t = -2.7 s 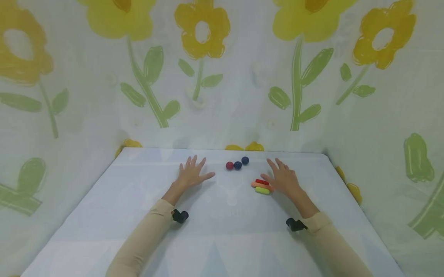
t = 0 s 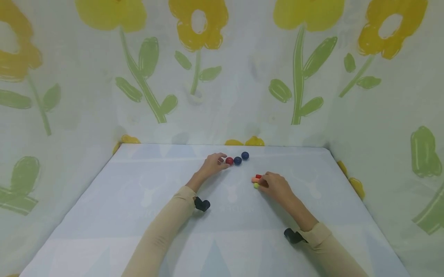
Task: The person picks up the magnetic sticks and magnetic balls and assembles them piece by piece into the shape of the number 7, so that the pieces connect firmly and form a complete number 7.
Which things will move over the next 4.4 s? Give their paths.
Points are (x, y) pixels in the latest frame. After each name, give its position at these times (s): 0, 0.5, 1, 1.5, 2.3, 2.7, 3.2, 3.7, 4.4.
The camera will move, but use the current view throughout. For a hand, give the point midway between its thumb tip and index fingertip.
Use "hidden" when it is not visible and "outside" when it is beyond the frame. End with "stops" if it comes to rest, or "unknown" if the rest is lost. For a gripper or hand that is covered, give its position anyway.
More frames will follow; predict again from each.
red magnetic ball: (230, 161) (229, 161) (230, 161) (228, 162) (223, 165) (223, 169) (223, 173) stops
left hand: (227, 162) (229, 161) (230, 161) (228, 162) (223, 165) (222, 169) (223, 173) (224, 176) (224, 177)

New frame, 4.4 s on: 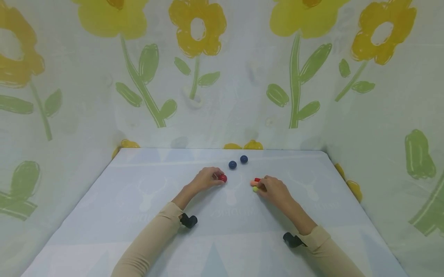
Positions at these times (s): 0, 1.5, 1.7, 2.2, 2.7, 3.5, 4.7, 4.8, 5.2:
yellow-green magnetic stick: (256, 189) (242, 180) (240, 180) (237, 180) (233, 180) (231, 179) stops
right hand: (257, 191) (242, 182) (240, 181) (235, 180) (232, 180) (230, 180) (237, 168) (236, 166) (232, 167)

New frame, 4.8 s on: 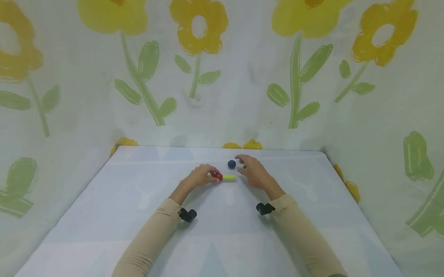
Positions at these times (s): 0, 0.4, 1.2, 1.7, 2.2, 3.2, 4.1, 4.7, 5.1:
dark blue magnetic ball: (232, 164) (232, 164) (235, 166) (238, 168) (241, 172) (240, 176) stops
right hand: (235, 165) (231, 167) (232, 169) (235, 171) (238, 174) (238, 178) (238, 177) (250, 181) (254, 185)

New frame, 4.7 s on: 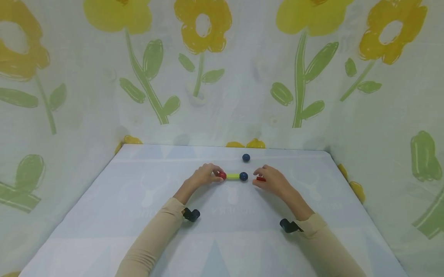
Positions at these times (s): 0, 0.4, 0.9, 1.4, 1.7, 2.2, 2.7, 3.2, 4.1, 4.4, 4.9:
long orange magnetic stick: hidden (256, 183) (259, 183) (259, 183) (259, 183) (258, 184) (256, 187) (255, 190) (252, 192) (250, 192) (247, 192)
right hand: (253, 180) (258, 184) (259, 185) (259, 185) (260, 185) (258, 186) (255, 188) (253, 190) (250, 190) (248, 190) (245, 190)

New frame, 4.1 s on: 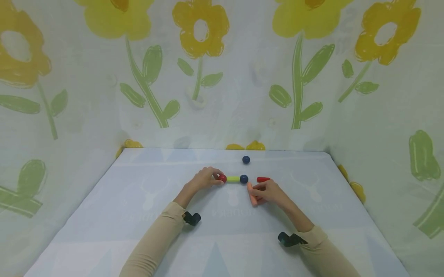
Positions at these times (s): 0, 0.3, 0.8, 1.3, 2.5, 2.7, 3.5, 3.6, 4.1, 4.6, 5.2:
long orange magnetic stick: (252, 194) (250, 194) (247, 194) (246, 194) stops
left hand: (222, 181) (222, 181) (222, 181) (222, 181) (221, 180) (221, 180) (225, 190) (227, 190) (239, 189) (243, 189) (245, 189)

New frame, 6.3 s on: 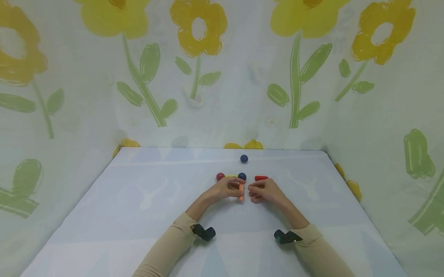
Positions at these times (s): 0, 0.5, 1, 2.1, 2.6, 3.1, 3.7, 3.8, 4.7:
short red magnetic stick: (262, 178) (262, 178) (262, 178) (261, 179) (262, 180) (263, 181) (257, 188) (255, 189) (253, 196)
right hand: (248, 189) (256, 183) (258, 177) (259, 180) (260, 182) (261, 184) (255, 191) (254, 192) (249, 197)

